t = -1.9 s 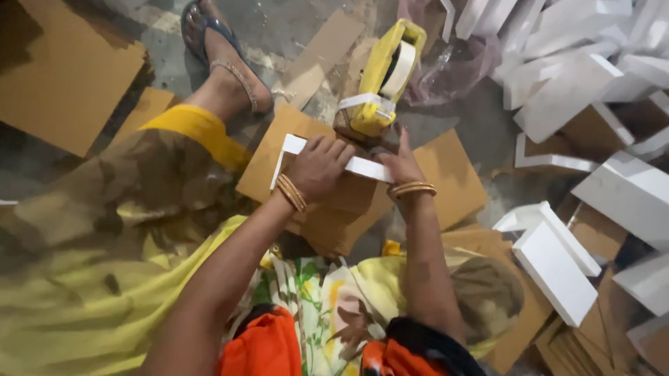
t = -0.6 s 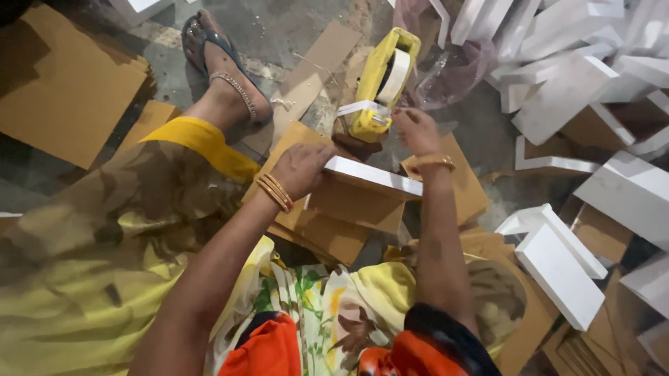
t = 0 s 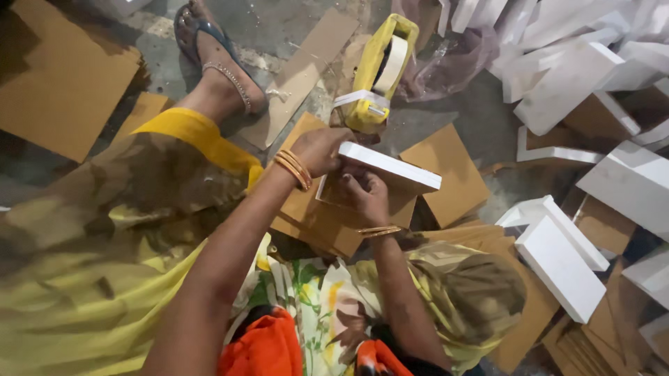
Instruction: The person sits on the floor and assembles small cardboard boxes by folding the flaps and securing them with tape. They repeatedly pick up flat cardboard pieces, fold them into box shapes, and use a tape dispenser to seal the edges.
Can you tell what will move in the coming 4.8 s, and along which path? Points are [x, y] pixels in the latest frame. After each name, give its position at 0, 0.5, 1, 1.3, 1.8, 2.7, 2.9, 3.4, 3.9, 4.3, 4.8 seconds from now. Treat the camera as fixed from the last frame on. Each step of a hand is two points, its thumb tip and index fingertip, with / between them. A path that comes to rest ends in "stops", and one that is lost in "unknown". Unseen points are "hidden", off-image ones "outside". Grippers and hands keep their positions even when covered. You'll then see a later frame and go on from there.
white folded box piece with cardboard lining: [382, 182] [382, 187] [380, 186] [375, 193] [373, 205] [372, 190] [401, 161] [335, 177] [332, 171] [335, 167] [333, 174]
left hand: [340, 158]/[350, 143] [343, 168]/[352, 147] [334, 171]/[348, 138] [339, 176]/[348, 152] [337, 192]/[342, 161] [346, 193]/[335, 151] [348, 186]/[344, 154] [322, 166]/[327, 150] [325, 157]/[329, 146] [330, 158]/[332, 141] [324, 163]/[333, 148]
right hand: [348, 178]/[346, 172] [349, 192]/[355, 188] [371, 134]/[389, 104] [361, 144]/[386, 104] [357, 162]/[357, 143] [388, 186]/[388, 153] [418, 180]/[430, 166] [408, 145]/[407, 135] [378, 161]/[377, 159] [368, 170]/[369, 169] [366, 179]/[377, 162]

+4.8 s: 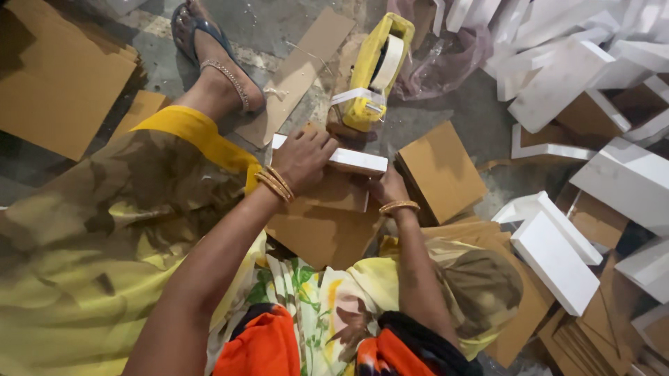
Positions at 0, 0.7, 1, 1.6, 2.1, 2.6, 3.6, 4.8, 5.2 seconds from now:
white folded box piece with cardboard lining: [332, 172] [331, 173] [329, 173] [333, 168] [332, 165] [334, 168] [339, 183] [350, 182] [379, 180]
left hand: [323, 161]/[332, 147] [320, 162]/[331, 147] [319, 163]/[332, 145] [324, 157]/[333, 138] [326, 154]/[332, 141] [325, 156]/[335, 142] [329, 169]/[344, 154] [316, 165]/[324, 144] [338, 160]/[351, 142]
right hand: [365, 178]/[376, 161] [362, 192]/[387, 173] [367, 183]/[366, 179] [364, 176]/[362, 177] [370, 174]/[377, 168] [374, 126]/[387, 100] [376, 187]/[383, 169] [378, 131]/[378, 134] [346, 176]/[344, 171]

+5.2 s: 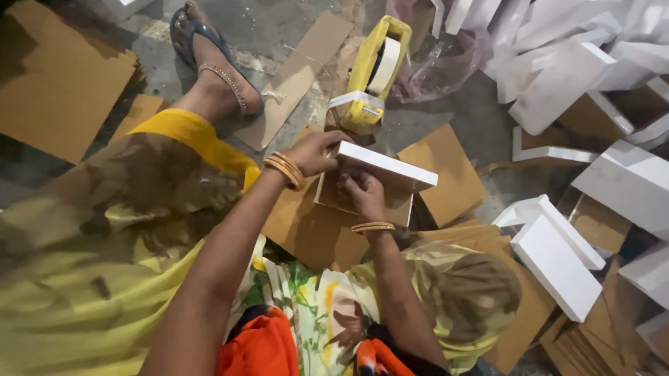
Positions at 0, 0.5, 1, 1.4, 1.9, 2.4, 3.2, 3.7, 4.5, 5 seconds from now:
white folded box piece with cardboard lining: [378, 182] [380, 184] [374, 183] [370, 210] [370, 212] [370, 209] [446, 168] hidden hidden hidden
white folded box piece: [554, 266] [554, 266] [554, 266] [554, 266] [554, 266] [554, 266] [554, 266] [554, 266] [613, 216] [349, 209]
large brown cardboard sheet: hidden hidden hidden hidden hidden hidden [329, 207] [329, 207] [331, 208] [304, 179]
left hand: [337, 162]/[350, 143] [339, 167]/[347, 145] [334, 165]/[346, 139] [323, 189]/[340, 173] [331, 203]/[337, 170] [344, 199]/[349, 177] [321, 189]/[310, 158] [314, 194]/[309, 162] [308, 188]/[302, 162] [301, 166]/[296, 163]
right hand: [345, 178]/[343, 172] [349, 185]/[349, 185] [365, 129]/[382, 99] [354, 164]/[371, 128] [354, 171]/[352, 145] [353, 162]/[352, 148] [468, 195]/[483, 192] [309, 272]/[315, 211] [589, 240]/[608, 234] [393, 224]/[397, 200]

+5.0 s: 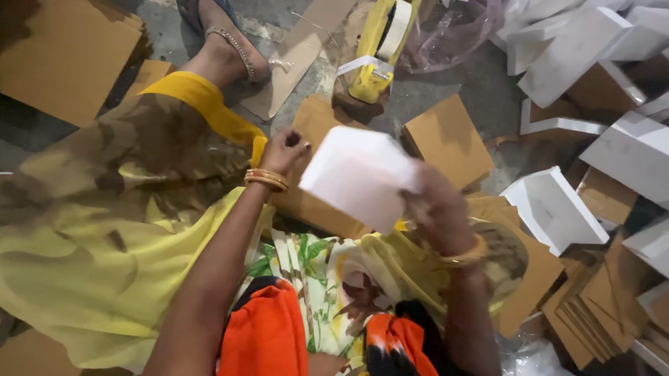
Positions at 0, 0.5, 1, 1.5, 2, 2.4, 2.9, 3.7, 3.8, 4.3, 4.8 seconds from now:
white folded box piece: [358, 175] [338, 171] [332, 173] [333, 182] [345, 160] [353, 164] [348, 160] [342, 142] stops
large brown cardboard sheet: [311, 157] [334, 136] [343, 133] hidden hidden hidden hidden hidden hidden hidden hidden
left hand: [308, 144]/[303, 141] [296, 131]/[302, 126] [296, 132]/[301, 134] [313, 169]/[318, 146] [316, 144]/[330, 126] [341, 154]/[331, 117] [342, 153]/[340, 136] [335, 130]/[334, 108] [334, 132]/[332, 111] stops
right hand: [400, 194]/[405, 169] [358, 171]/[350, 148] [353, 169]/[347, 140] [344, 176]/[360, 138] [362, 162]/[385, 132] [390, 152]/[399, 130] [388, 157]/[405, 134] [376, 166]/[398, 154] [374, 169]/[387, 160] [422, 157]/[435, 140] [429, 173]/[461, 136]

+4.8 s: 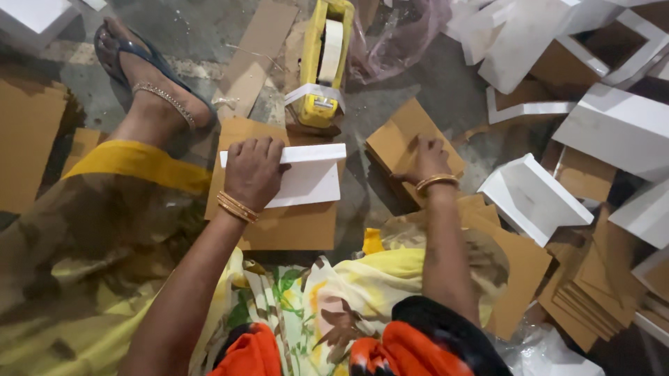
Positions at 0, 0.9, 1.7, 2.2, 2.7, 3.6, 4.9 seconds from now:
white folded box piece: [293, 173] [294, 175] [293, 166] [293, 153] [296, 152] [292, 151] [290, 149]
small brown cardboard sheet: [415, 148] [415, 151] [369, 148] [290, 188] [288, 189] [292, 182] [291, 177]
left hand: [288, 166]/[280, 148] [290, 166]/[281, 149] [293, 154]/[283, 141] [304, 156]/[289, 148] [277, 158]/[282, 143] stops
right hand: [395, 179]/[419, 137] [406, 176]/[413, 144] [361, 194]/[368, 165] [280, 210]/[285, 180] [290, 203]/[291, 181] [321, 154]/[331, 139] [328, 166]/[327, 163]

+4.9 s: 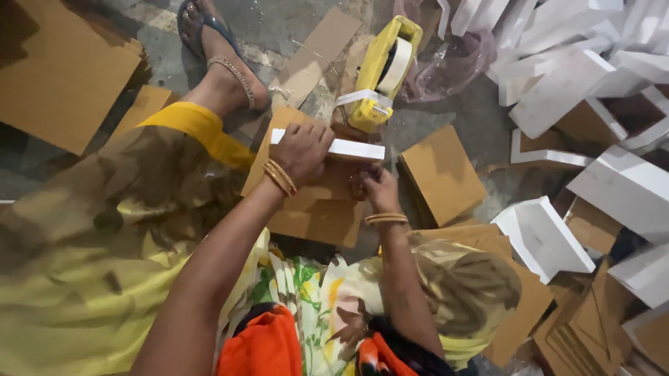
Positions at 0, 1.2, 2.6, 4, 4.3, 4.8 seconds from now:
white folded box piece: [332, 149] [334, 160] [341, 167] [386, 168] [382, 167] [379, 167]
small brown cardboard sheet: [326, 175] [326, 184] [332, 193] [374, 191] [365, 192] [363, 194]
left hand: [321, 154]/[327, 140] [330, 163]/[338, 149] [300, 167]/[307, 139] [352, 167]/[351, 145] [339, 165]/[352, 143] [333, 164]/[347, 140]
right hand: [362, 172]/[361, 170] [371, 158]/[381, 122] [385, 192]/[378, 164] [347, 176]/[342, 175] [379, 162]/[384, 156] [360, 133]/[378, 97]

